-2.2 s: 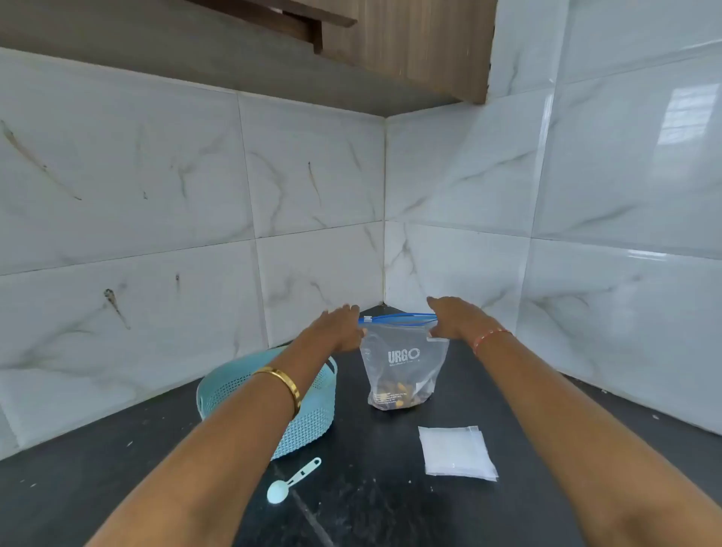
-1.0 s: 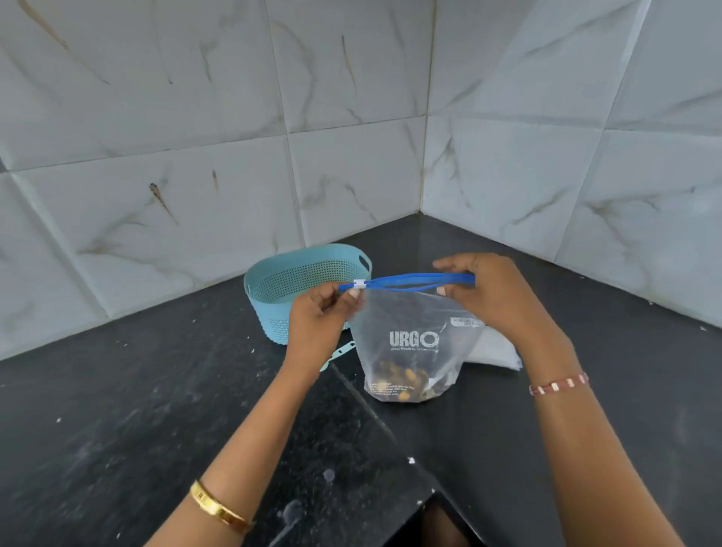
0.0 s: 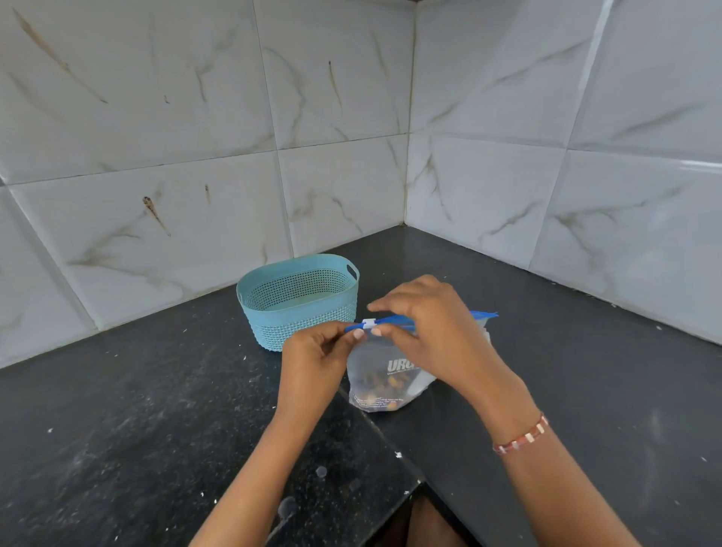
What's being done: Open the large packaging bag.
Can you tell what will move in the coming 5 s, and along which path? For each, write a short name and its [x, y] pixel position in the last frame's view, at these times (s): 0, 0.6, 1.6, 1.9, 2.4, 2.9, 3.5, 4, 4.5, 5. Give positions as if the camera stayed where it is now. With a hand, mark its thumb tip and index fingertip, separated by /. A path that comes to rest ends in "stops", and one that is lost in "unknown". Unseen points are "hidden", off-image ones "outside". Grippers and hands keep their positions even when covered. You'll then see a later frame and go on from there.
large clear zip bag of nuts with blue seal: [390, 365] [391, 364] [402, 369] [402, 359] [385, 353] [387, 372] [383, 384] [377, 377] [389, 385] [385, 388]
left hand: [357, 330]/[368, 331] [341, 340]/[349, 340] [421, 325]/[419, 336] [403, 327]/[407, 334] [344, 335]/[355, 329] [362, 345]/[374, 342] [365, 336]/[386, 344] [351, 348]/[368, 344] [369, 342]/[385, 357] [357, 334]/[383, 355]
right hand: [374, 328]/[371, 316] [459, 311]/[451, 307] [417, 322]/[425, 352] [419, 340]/[418, 349] [418, 340]/[407, 341] [415, 347]/[399, 346] [385, 340]/[391, 362] [412, 356]/[398, 351] [398, 352]/[401, 355] [398, 348]/[393, 353]

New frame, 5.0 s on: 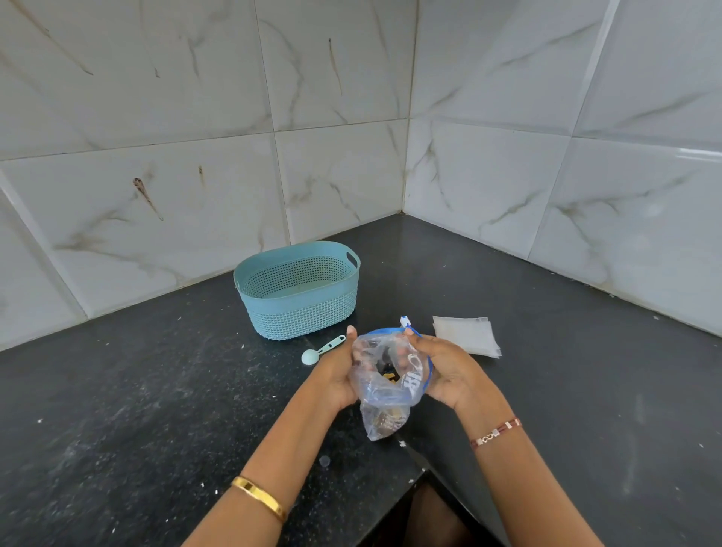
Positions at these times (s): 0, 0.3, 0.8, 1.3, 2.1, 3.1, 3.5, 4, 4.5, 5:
large clear zip bag of nuts with blue seal: [389, 377] [385, 373] [389, 376] [382, 364] [382, 386] [382, 386] [381, 380] [379, 381] stops
left hand: [360, 322]/[386, 344] [361, 319]/[388, 340] [361, 344]/[367, 380] [347, 343]/[371, 344] [359, 343]/[376, 364] [381, 352]/[362, 367] [358, 346]/[371, 360] [348, 345]/[367, 356] [357, 363]/[343, 408] [340, 372]/[354, 377]
right hand: [403, 336]/[398, 341] [403, 318]/[394, 332] [403, 343]/[425, 363] [409, 363]/[394, 363] [390, 341]/[388, 356] [396, 358]/[423, 370] [411, 367]/[405, 366] [412, 369]/[395, 363] [386, 358]/[391, 341] [394, 359]/[398, 368]

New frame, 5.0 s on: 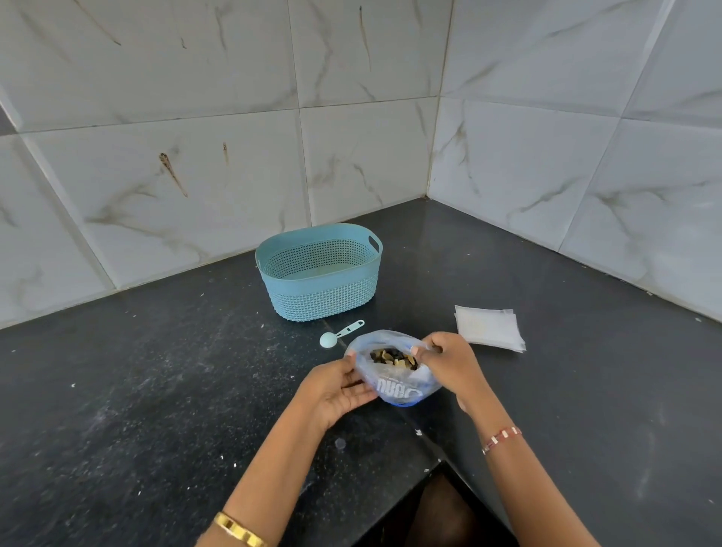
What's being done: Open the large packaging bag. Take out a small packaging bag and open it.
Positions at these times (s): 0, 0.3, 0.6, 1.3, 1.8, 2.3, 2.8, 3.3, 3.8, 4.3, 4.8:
large clear zip bag of nuts with blue seal: [393, 368] [384, 373] [385, 371] [385, 377] [386, 382] [384, 383] [384, 380] [393, 357] [389, 347] stops
stack of small clear plastic bags: [490, 327] [490, 327] [490, 327] [490, 327] [490, 327] [490, 327] [490, 327] [490, 327] [487, 323] [485, 326] [474, 318]
left hand: [358, 357]/[372, 363] [346, 353]/[362, 351] [345, 352]/[363, 353] [371, 351]/[378, 347] [360, 375]/[378, 346] [351, 380]/[368, 357] [325, 368]/[334, 349] [361, 358]/[353, 342] [458, 304]/[450, 289] [470, 321]/[464, 318] [464, 311]/[462, 305]
right hand: [413, 347]/[418, 357] [404, 358]/[400, 364] [411, 350]/[399, 361] [398, 385]/[390, 374] [397, 397]/[396, 416] [423, 365]/[418, 354] [424, 369]/[418, 353] [427, 348]/[422, 337] [515, 318]/[529, 314] [498, 329]/[507, 342] [484, 321]/[483, 317]

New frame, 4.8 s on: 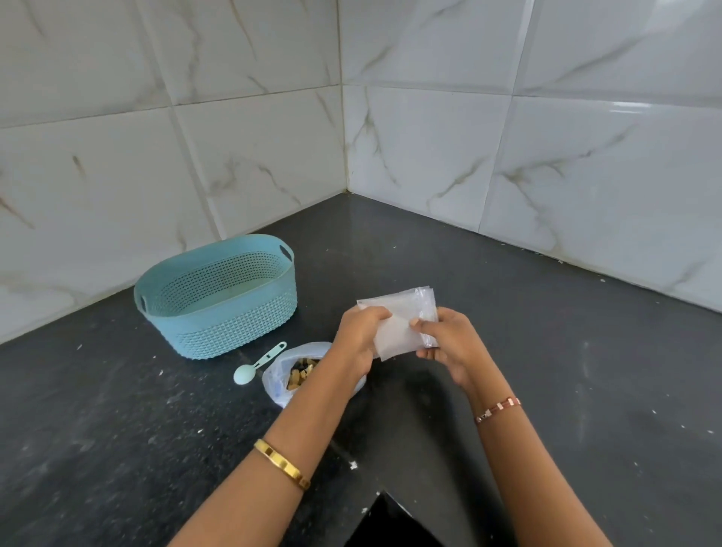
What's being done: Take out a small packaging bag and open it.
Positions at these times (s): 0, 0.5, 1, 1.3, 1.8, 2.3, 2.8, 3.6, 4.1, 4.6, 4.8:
stack of small clear plastic bags: [398, 323] [256, 384] [180, 460] [155, 463] [99, 452] stops
single small clear plastic bag: hidden hidden hidden [206, 424] [178, 390] [214, 372] [185, 385] [202, 400] [202, 387] [196, 398] [189, 394]
left hand: [388, 315]/[386, 308] [247, 379]/[240, 368] [173, 445]/[158, 436] [143, 440]/[147, 432] [180, 391]/[188, 405] [196, 397]/[207, 404] [199, 389]/[199, 403] [189, 407]/[169, 407] [201, 398]/[202, 353] [239, 409]/[207, 359] [224, 400]/[196, 361]
right hand: [410, 322]/[410, 317] [293, 364]/[302, 352] [235, 414]/[235, 411] [242, 390]/[244, 399] [204, 406]/[206, 407] [198, 417]/[201, 399] [202, 403]/[208, 413] [211, 387]/[211, 387] [229, 365]/[222, 365] [206, 374]/[208, 373] [198, 350]/[206, 359]

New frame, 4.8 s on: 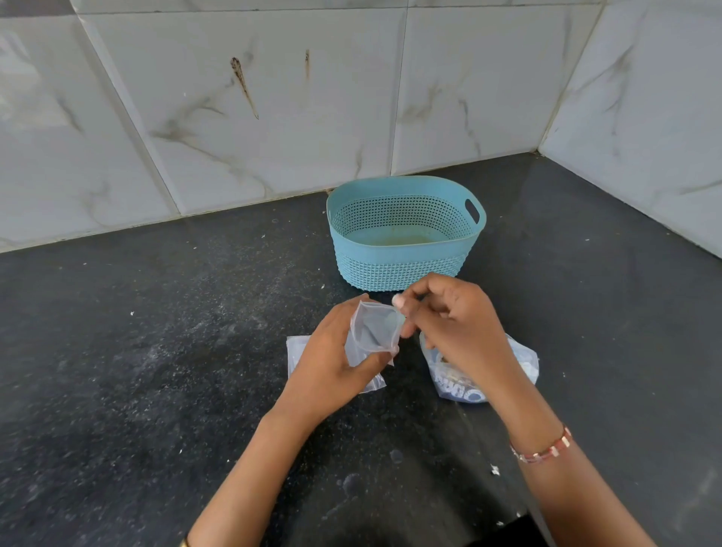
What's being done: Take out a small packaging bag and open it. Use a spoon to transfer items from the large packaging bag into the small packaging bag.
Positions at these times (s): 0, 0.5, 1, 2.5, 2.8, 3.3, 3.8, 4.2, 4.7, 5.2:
single small clear plastic bag: [373, 333] [370, 334] [371, 343] [426, 358] [424, 355] [423, 346] [428, 352] [435, 357] [433, 361] [443, 370]
light blue measuring spoon: [413, 316] [410, 317] [408, 312] [499, 352] [500, 356] [501, 361] [496, 366] [496, 365] [499, 359] [479, 346]
left hand: [397, 350]/[388, 304] [387, 346]/[380, 311] [392, 355]/[385, 316] [432, 357]/[436, 341] [430, 353]/[438, 339] [433, 336]/[438, 326] [436, 345]/[436, 331] [443, 357]/[448, 333] [440, 362]/[447, 342] [451, 382]/[454, 344]
right hand: [395, 295]/[399, 306] [418, 315]/[409, 300] [419, 318]/[422, 318] [504, 351]/[496, 335] [504, 352]/[495, 342] [509, 363]/[495, 358] [506, 363]/[495, 360] [511, 367]/[497, 365] [520, 366]/[506, 360] [497, 343]/[476, 342]

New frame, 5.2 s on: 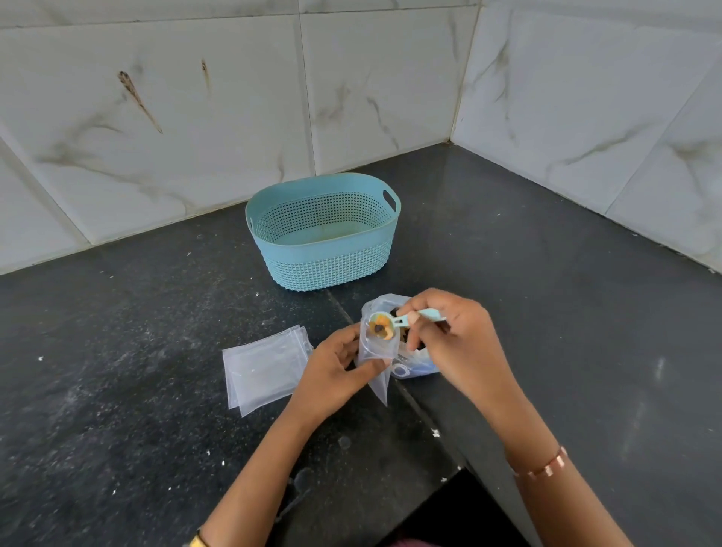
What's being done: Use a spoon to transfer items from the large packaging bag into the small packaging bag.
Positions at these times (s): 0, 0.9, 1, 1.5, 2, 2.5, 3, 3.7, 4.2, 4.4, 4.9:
single small clear plastic bag: [377, 352] [369, 348] [374, 351] [372, 346] [366, 340] [368, 339] [371, 337] [366, 345] [366, 348] [369, 352] [372, 352]
light blue measuring spoon: [399, 321] [430, 316] [422, 318] [405, 323] [417, 330] [417, 334] [418, 332] [409, 334] [417, 326] [420, 325] [420, 308]
left hand: [385, 361]/[383, 325] [379, 349]/[381, 325] [384, 348]/[386, 323] [381, 338]/[384, 324] [371, 335]/[378, 322] [374, 332]/[380, 318] [379, 334]/[382, 314] [372, 341]/[376, 322] [374, 349]/[375, 318] [379, 357]/[376, 323] [380, 359]/[379, 329]
right hand: [415, 316]/[397, 318] [441, 321]/[429, 311] [432, 332]/[422, 319] [418, 343]/[411, 336] [419, 323]/[408, 321] [426, 326]/[413, 326] [418, 328]/[404, 327] [420, 329]/[408, 331] [434, 328]/[419, 325] [437, 326]/[421, 325] [438, 303]/[420, 304]

